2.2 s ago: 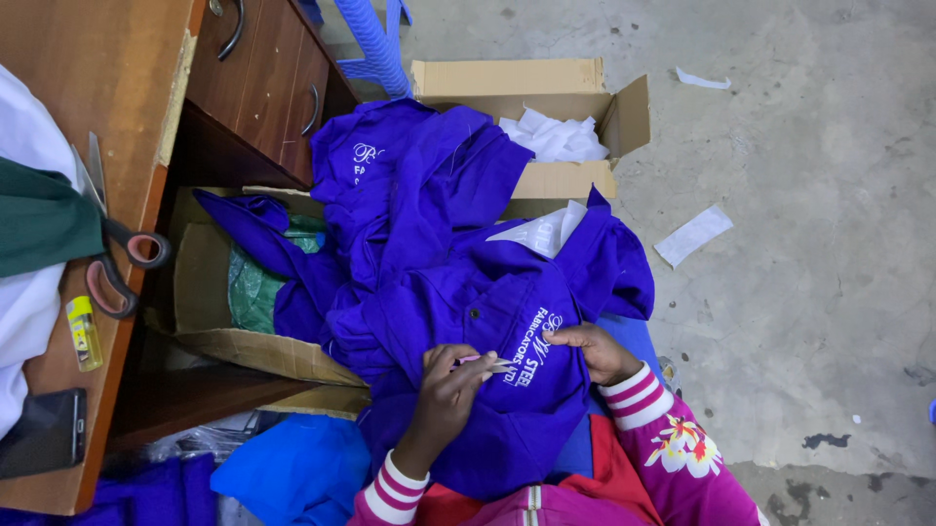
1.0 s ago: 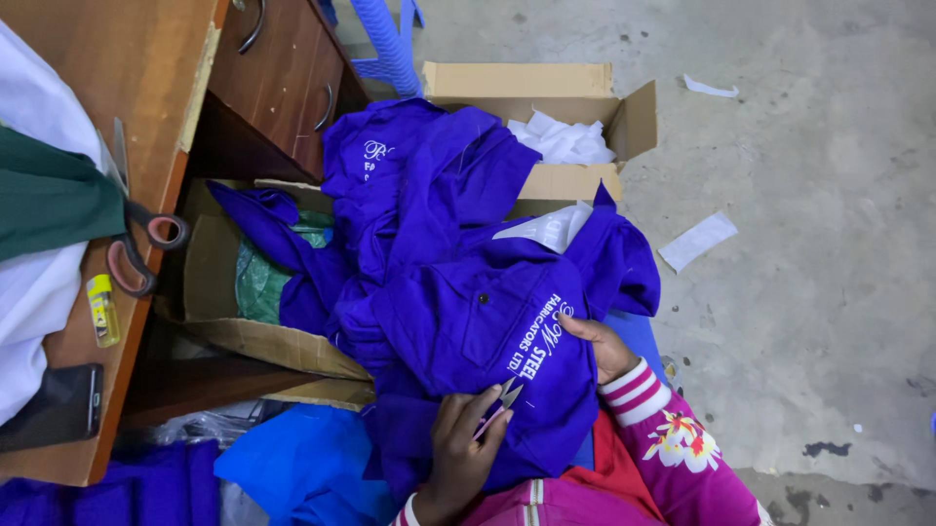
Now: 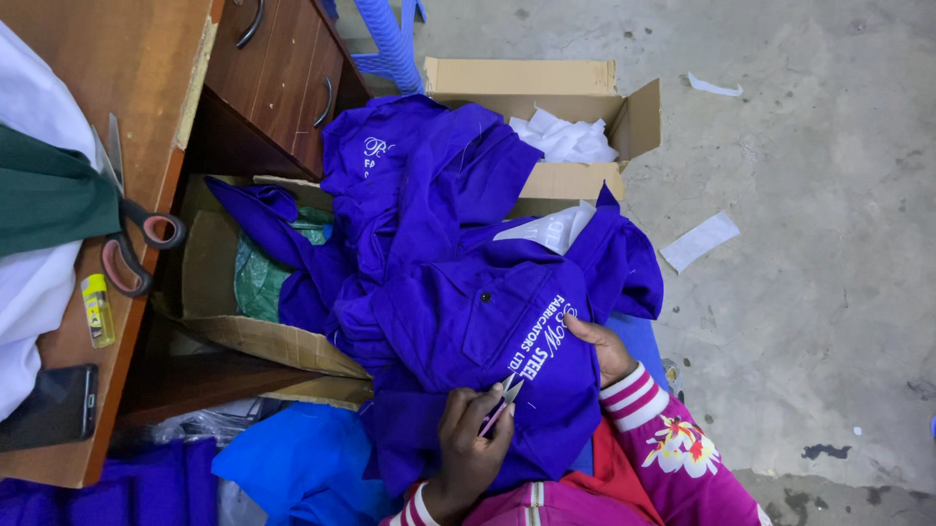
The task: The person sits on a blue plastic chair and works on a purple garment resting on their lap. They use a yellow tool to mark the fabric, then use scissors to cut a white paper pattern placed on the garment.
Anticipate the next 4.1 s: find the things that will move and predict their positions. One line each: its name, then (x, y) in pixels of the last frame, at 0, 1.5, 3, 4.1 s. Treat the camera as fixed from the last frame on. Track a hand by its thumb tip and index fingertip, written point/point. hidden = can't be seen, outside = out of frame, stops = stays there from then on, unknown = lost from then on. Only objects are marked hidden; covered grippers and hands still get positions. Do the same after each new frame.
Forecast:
pink thread snips: (502, 402) (494, 392) (490, 364) (495, 368)
left hand: (509, 411)/(502, 398) (501, 401)/(493, 388) (486, 382)/(498, 357) (499, 382)/(502, 366)

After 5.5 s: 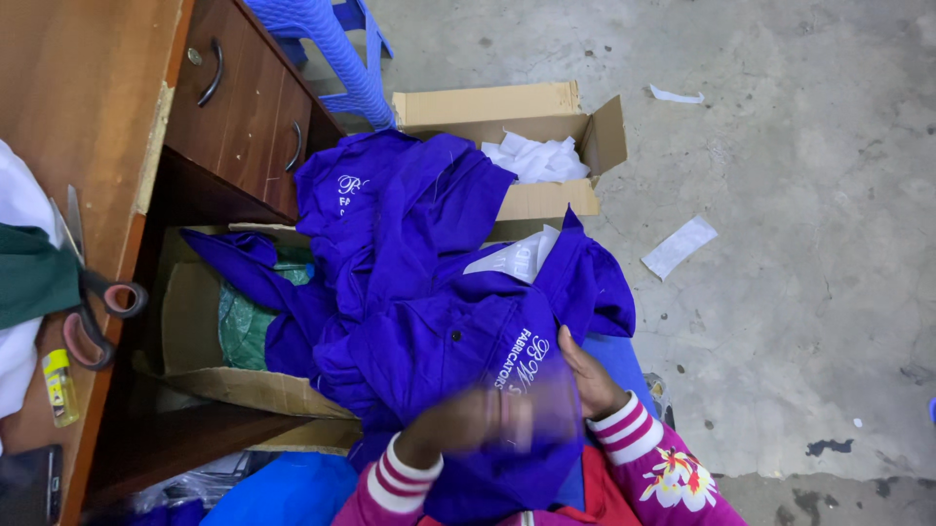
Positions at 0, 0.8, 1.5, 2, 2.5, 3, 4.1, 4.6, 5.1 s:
pink thread snips: hidden (492, 364) (482, 359) (493, 359) (487, 352) (498, 351) (489, 360) (480, 369) (360, 398)
left hand: (501, 437)/(529, 429) (496, 382)/(497, 350) (492, 378)/(501, 352) (497, 376)/(503, 353) (496, 372)/(500, 345) (498, 365)/(503, 347) (495, 378)/(500, 355) (480, 383)/(488, 361) (517, 421)/(516, 401)
right hand: (561, 337)/(519, 342) (551, 358)/(538, 332) (552, 360)/(530, 339) (551, 363)/(536, 330) (552, 363)/(539, 323) (552, 364)/(538, 326) (554, 363)/(539, 330) (556, 361)/(534, 339) (553, 359)/(534, 339)

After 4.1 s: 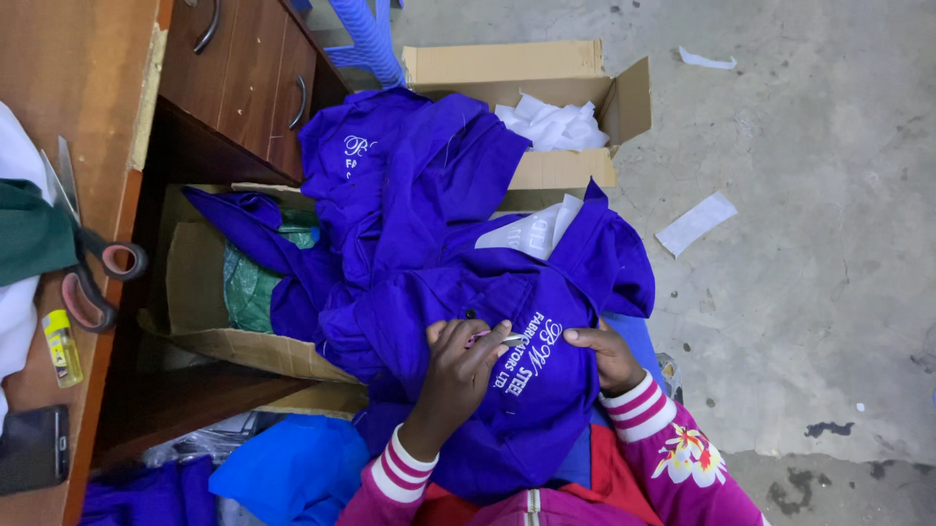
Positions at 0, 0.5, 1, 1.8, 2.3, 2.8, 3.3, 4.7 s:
purple embroidered work shirt: (491, 333) (491, 333) (490, 335) (513, 334) (502, 342) (482, 352) (488, 345) (483, 344)
pink thread snips: (502, 338) (492, 347) (359, 374) (112, 424) hidden hidden hidden (1, 399)
yellow lighter: (63, 348) (63, 348) (63, 348) (63, 348) (63, 348) (310, 354) (515, 359) (503, 365)
left hand: (507, 356)/(513, 332) (491, 360)/(500, 339) (529, 401)/(528, 381) (132, 431)/(74, 415) (24, 370)/(18, 385) unknown
right hand: (566, 341)/(551, 306) (568, 339)/(546, 315) (566, 338)/(546, 316) (589, 359)/(583, 327) (576, 342)/(570, 299) (568, 350)/(558, 307) (569, 345)/(562, 309) (562, 340)/(554, 312)

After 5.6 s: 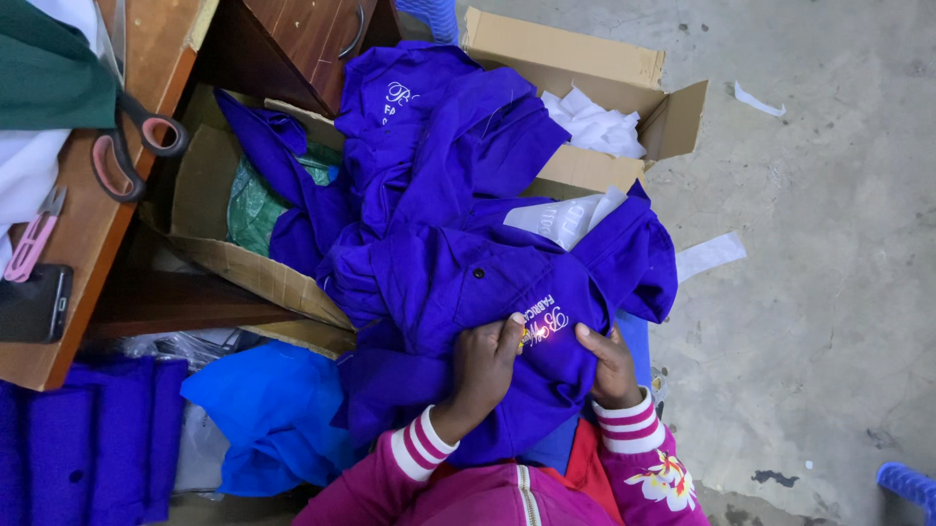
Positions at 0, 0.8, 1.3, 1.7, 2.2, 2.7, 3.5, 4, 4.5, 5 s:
yellow lighter: (521, 339) hidden hidden hidden hidden hidden hidden hidden hidden (591, 315)
left hand: (521, 319)/(519, 359) (525, 308)/(516, 347) (530, 319)/(520, 354) (533, 320)/(523, 355) (533, 291)/(524, 324) (504, 315)/(492, 347) (495, 331)/(481, 360) (487, 338)/(477, 360) (540, 307)/(525, 331) (597, 338)/(598, 338)
right hand: (579, 330)/(575, 300) (576, 333)/(574, 302) (588, 327)/(579, 302) (595, 326)/(581, 303) (594, 327)/(583, 301) (605, 321)/(590, 294) (614, 319)/(593, 292) (605, 322)/(595, 293) (598, 328)/(582, 299) (574, 325)/(555, 318)

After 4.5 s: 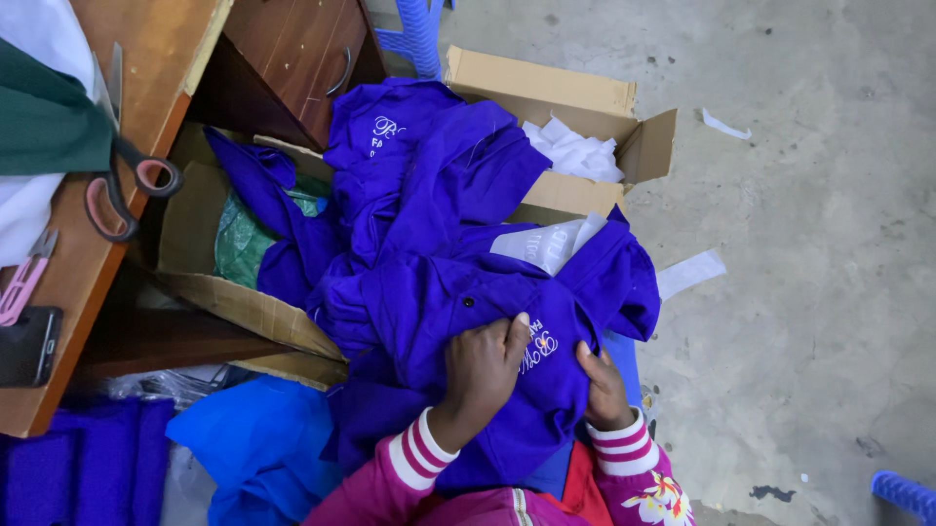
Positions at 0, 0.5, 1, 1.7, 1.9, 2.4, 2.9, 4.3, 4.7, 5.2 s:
yellow lighter: hidden (574, 337) (541, 246) (543, 457) (529, 423) (476, 376) (543, 444) (486, 344) (496, 338) (516, 361)
white backing paper sheet: hidden hidden hidden (571, 331) (531, 352) (535, 409) (545, 343) (545, 346) (540, 339) (543, 367)
left hand: (526, 330)/(513, 355) (582, 359)/(584, 358) (560, 273)/(551, 273) (552, 456)/(552, 438) (520, 434)/(516, 433) (480, 391)/(479, 381) (535, 452)/(537, 452) (527, 379)/(506, 352) (526, 367)/(517, 341) (549, 406)/(551, 377)
right hand: (583, 349)/(567, 321) (561, 347)/(542, 341) (551, 412)/(532, 375) (643, 310)/(644, 301) (610, 376)/(592, 345) (556, 433)/(581, 451) (597, 346)/(593, 353) (556, 385)/(594, 370) (543, 362)/(585, 328) (550, 361)/(565, 333)

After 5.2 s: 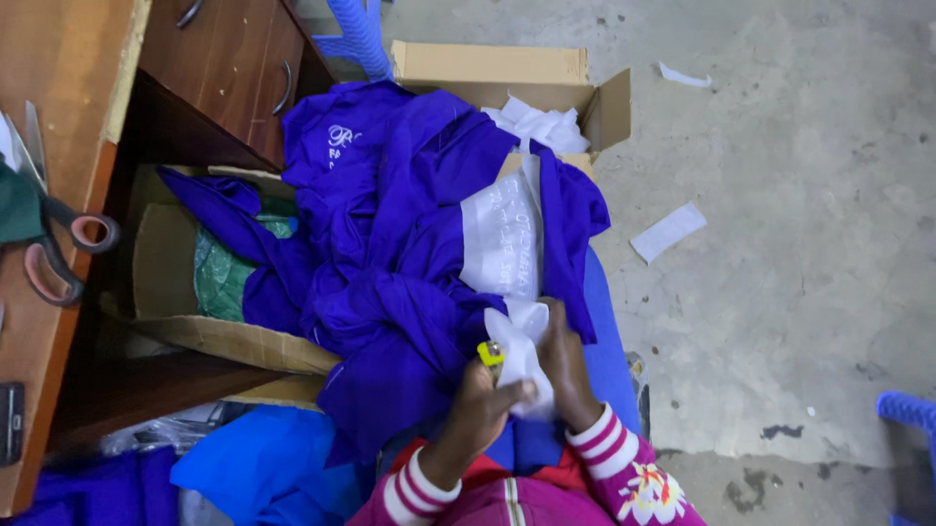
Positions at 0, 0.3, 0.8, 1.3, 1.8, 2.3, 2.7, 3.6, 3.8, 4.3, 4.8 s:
purple embroidered work shirt: (456, 319) (453, 319) (458, 318) (455, 317) (456, 315) (448, 315) (445, 311) (445, 274) (441, 277) (446, 313) (437, 325)
yellow lighter: (490, 355) (467, 321) (503, 323) (511, 328) (516, 316) hidden hidden (487, 292) (467, 278) (493, 261) (511, 384)
white backing paper sheet: (521, 355) (519, 336) (534, 336) (535, 335) (537, 335) (578, 335) (556, 350) (541, 130) stops
narrow white backing paper strip: hidden hidden hidden hidden hidden hidden hidden (526, 349) (526, 349) (528, 319) (520, 329)
left hand: (527, 395)/(527, 365) (508, 353)/(499, 323) (527, 355)/(505, 333) (523, 359)/(511, 334) (541, 350)/(513, 329) (530, 340)/(526, 319) (554, 337)/(527, 309) (507, 296)/(506, 302) (482, 279)/(486, 277) (505, 291)/(503, 280) (500, 374)/(511, 360)
right hand: (528, 348)/(538, 318) (536, 350)/(555, 325) (562, 346)/(565, 359) (559, 346)/(563, 359) (552, 353)/(561, 366) (577, 356)/(587, 373) (556, 354)/(542, 348) (555, 149)/(554, 149) (610, 178)/(600, 208) (502, 397)/(505, 401) (524, 359)/(521, 370)

